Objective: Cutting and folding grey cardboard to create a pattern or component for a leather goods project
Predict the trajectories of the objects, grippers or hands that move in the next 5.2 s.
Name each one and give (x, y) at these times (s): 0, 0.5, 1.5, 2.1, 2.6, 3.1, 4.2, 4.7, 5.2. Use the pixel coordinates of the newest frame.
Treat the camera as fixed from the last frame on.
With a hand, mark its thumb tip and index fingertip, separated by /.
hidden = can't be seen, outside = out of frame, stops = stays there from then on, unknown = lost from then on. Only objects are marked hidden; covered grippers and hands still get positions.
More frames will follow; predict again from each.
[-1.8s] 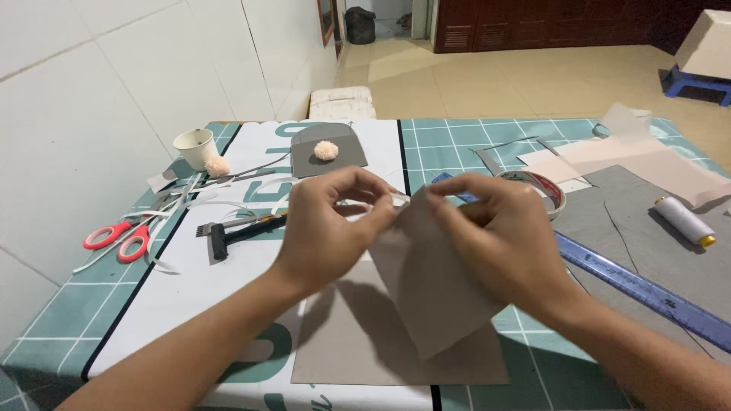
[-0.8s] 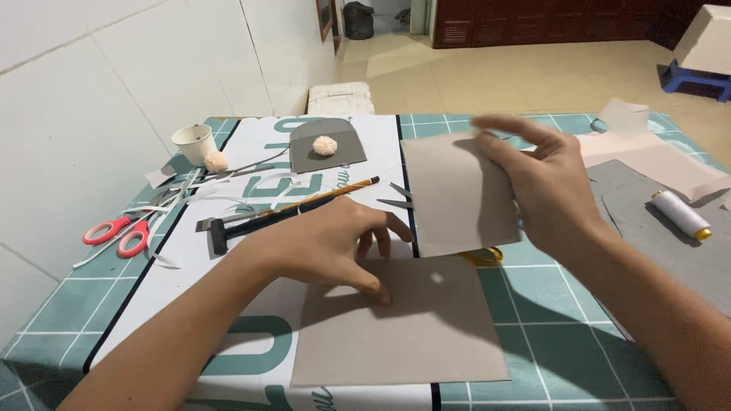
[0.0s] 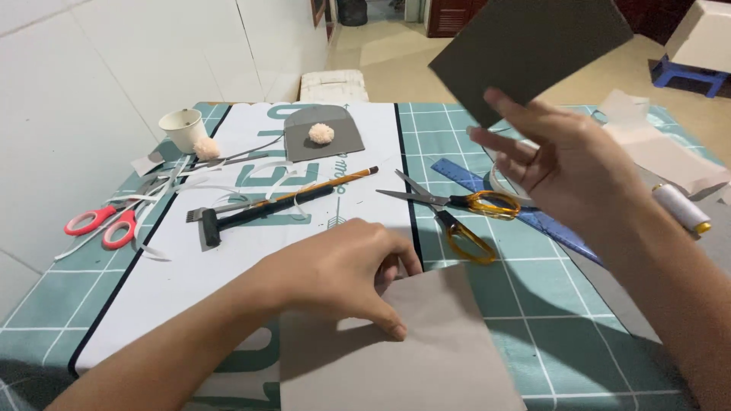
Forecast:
small grey cardboard rectangle: (528, 48) (431, 125) (410, 231) (409, 315) (418, 327) (416, 330) stops
large grey cardboard rectangle: (394, 348) (400, 317) (387, 260) stops
left hand: (401, 334)/(408, 286) (413, 267)/(401, 269) (347, 228)/(345, 160) (377, 324)/(412, 231) (385, 339)/(415, 242) (383, 343)/(415, 243) (384, 346)/(412, 250) stops
right hand: (502, 113)/(494, 107) (432, 171)/(472, 188) (445, 205)/(437, 202) (416, 284)/(416, 266) (445, 327)/(403, 263) (447, 330)/(405, 270) (451, 338)/(408, 276) stops

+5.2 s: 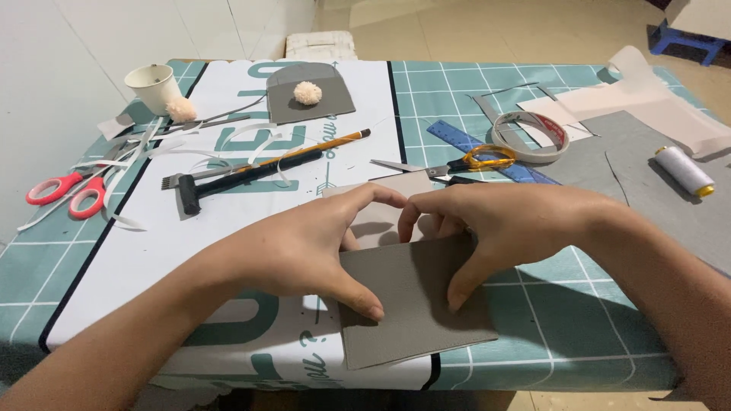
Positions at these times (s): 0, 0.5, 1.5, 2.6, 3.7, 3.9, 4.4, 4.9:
small grey cardboard rectangle: (416, 301) (416, 302) (416, 304) (414, 308) (537, 405) (482, 349) (406, 271) (397, 297)
large grey cardboard rectangle: (382, 226) (382, 226) (382, 226) (382, 226) (382, 226) (382, 226) (382, 226) (447, 213)
left hand: (380, 316)/(409, 214) (382, 316)/(411, 214) (390, 314)/(415, 207) (383, 273)/(392, 225) (432, 365)/(461, 289) (452, 342)/(473, 235) (388, 241)/(411, 206) (427, 278)/(403, 277)
right hand: (449, 303)/(406, 244) (449, 306)/(405, 245) (462, 289)/(454, 232) (477, 291)/(431, 227) (448, 248)/(436, 232) (451, 250)/(438, 233) (448, 263)/(443, 255) (444, 183)/(436, 189)

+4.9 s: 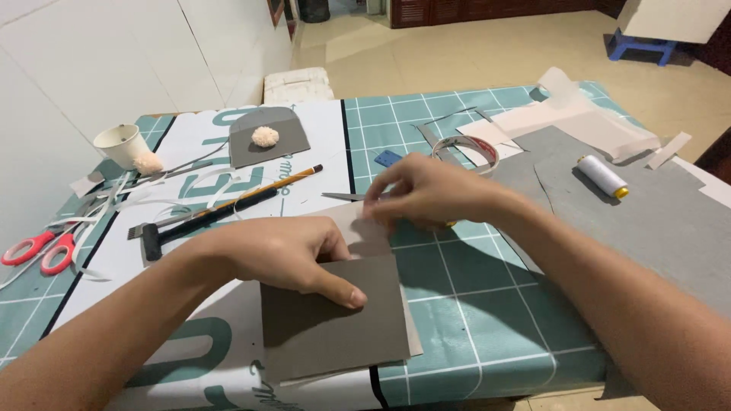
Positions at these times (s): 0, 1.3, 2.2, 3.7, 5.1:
large grey cardboard rectangle: (360, 237) (356, 236) (332, 247) stops
left hand: (357, 297)/(342, 297) (365, 304)/(348, 297) (366, 304)/(349, 297) (362, 307)/(348, 300) (308, 302)/(283, 291)
right hand: (368, 209)/(367, 214) (362, 247)/(362, 226) (386, 269)/(379, 267) (382, 272)/(382, 273) (383, 269)/(412, 246)

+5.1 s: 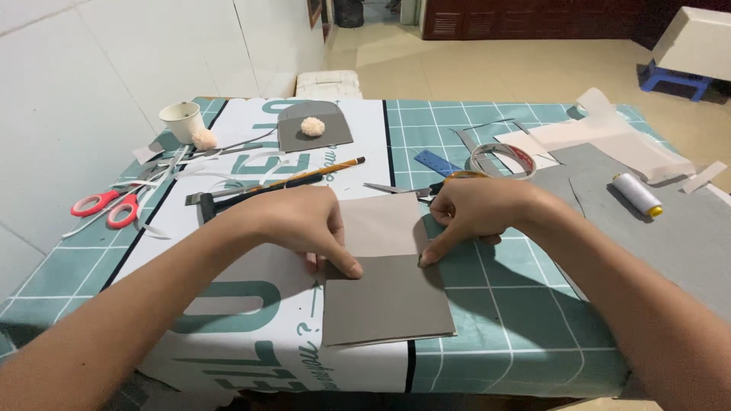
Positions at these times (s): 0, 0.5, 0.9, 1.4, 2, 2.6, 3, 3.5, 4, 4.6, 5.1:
small grey cardboard rectangle: (386, 299) (386, 299) (364, 310) (389, 294) (429, 303) (371, 224) (398, 247) (388, 254) (371, 264) (376, 277) (379, 274)
left hand: (362, 274)/(335, 264) (350, 269)/(342, 264) (340, 259)/(325, 267) (356, 249)/(345, 264) (392, 330)/(382, 343) (338, 201)/(330, 207) (362, 230)/(364, 215) (367, 218)/(398, 187) (392, 246)/(374, 251) (404, 260)/(382, 257) (408, 261)/(383, 257)
right hand: (428, 255)/(458, 236) (426, 255)/(441, 236) (352, 273)/(317, 241) (370, 212)/(342, 206) (390, 184)/(351, 193) (450, 139)/(398, 190) (441, 252)/(419, 240) (436, 261)/(414, 252) (418, 198)/(411, 175) (407, 219)/(398, 193) (407, 218)/(397, 191)

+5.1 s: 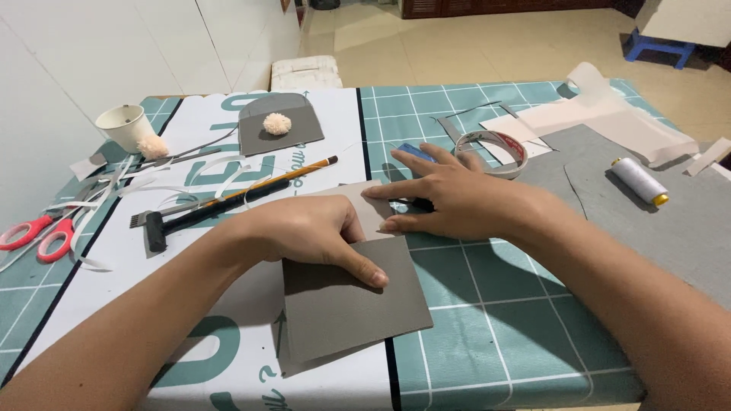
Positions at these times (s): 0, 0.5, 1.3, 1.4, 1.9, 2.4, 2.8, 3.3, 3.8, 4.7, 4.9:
left hand: (387, 282)/(359, 276) (384, 282)/(357, 275) (385, 278)/(356, 273) (383, 279)/(359, 273) (382, 278)/(360, 271) (382, 281)/(362, 273) (379, 281)/(361, 273) (383, 280)/(360, 270) (384, 284)/(362, 270) (389, 289)/(344, 277) (390, 290)/(344, 278)
right hand: (385, 227)/(374, 193) (385, 227)/(374, 194) (393, 217)/(375, 198) (395, 214)/(375, 197) (398, 213)/(374, 196) (391, 223)/(375, 198) (390, 224)/(375, 197) (389, 227)/(376, 197) (388, 230)/(376, 198) (407, 283)/(360, 205) (415, 315)/(356, 210)

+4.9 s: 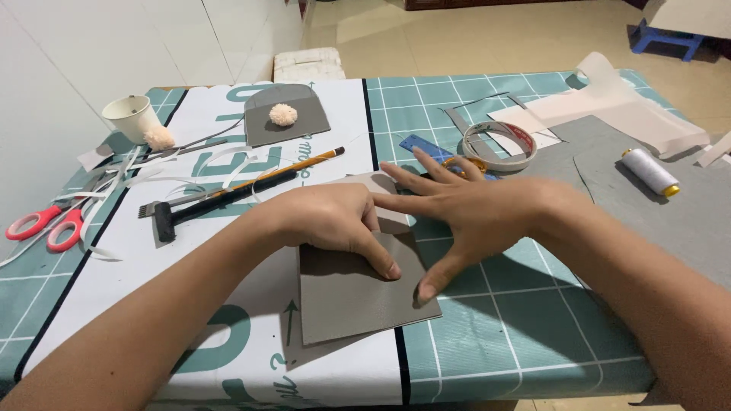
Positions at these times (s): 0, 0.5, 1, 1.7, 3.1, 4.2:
small grey cardboard rectangle: (367, 288) (366, 289) (361, 292) (359, 290) (357, 301) (361, 284)
left hand: (400, 275)/(354, 264) (399, 273)/(366, 269) (374, 286)/(319, 250) (350, 273)/(319, 267) (381, 282)/(399, 289) (343, 312)/(368, 233)
right hand: (425, 299)/(365, 198) (429, 318)/(362, 202) stops

